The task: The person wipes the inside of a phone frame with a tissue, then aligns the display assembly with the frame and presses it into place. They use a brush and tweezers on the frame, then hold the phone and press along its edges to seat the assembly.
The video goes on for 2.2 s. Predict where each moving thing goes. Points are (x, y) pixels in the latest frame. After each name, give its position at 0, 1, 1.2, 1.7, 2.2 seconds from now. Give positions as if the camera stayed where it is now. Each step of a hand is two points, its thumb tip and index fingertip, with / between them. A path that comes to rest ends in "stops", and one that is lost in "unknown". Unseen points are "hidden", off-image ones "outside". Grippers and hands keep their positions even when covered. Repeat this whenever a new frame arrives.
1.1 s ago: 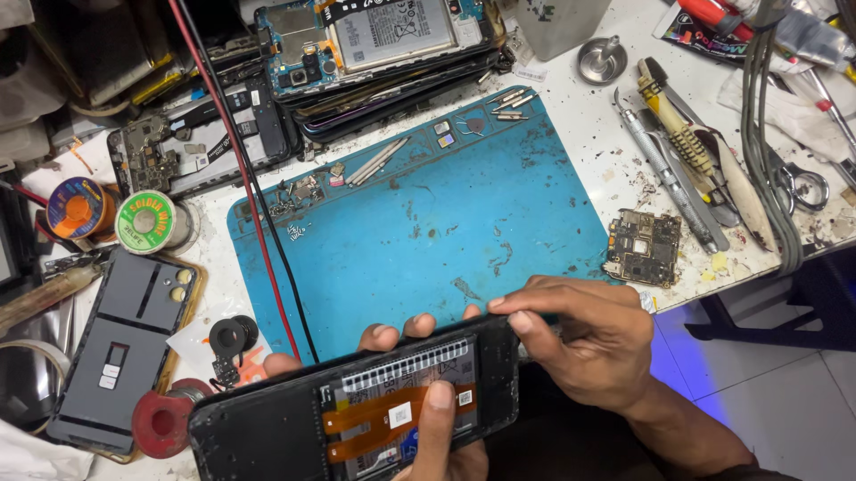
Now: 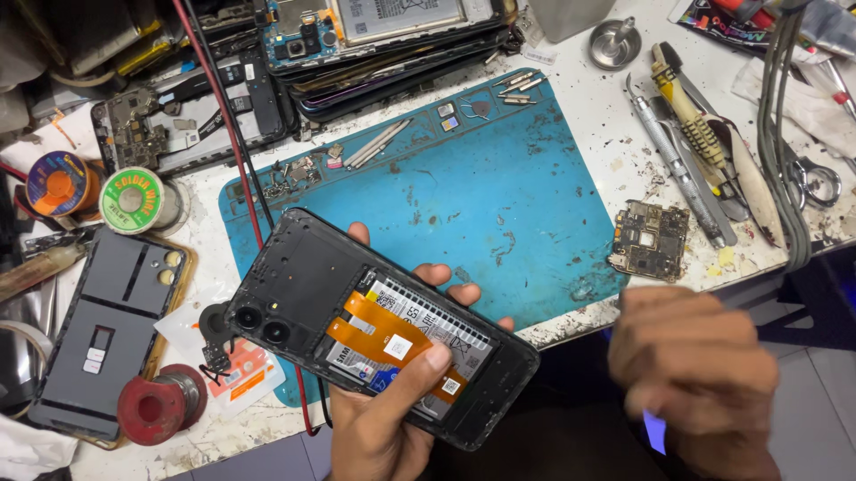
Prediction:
black phone with exposed battery and orange flex cable: (383, 330) (401, 346) (417, 341) (382, 342) (360, 342)
left hand: (445, 356)/(356, 239) (458, 367)/(369, 252) (461, 368)/(387, 248) (450, 376)/(361, 251) (448, 370)/(352, 258)
right hand: (630, 398)/(632, 380) (574, 372)/(565, 366) (615, 381)/(598, 386) (547, 396)/(538, 353) (533, 362)/(527, 345)

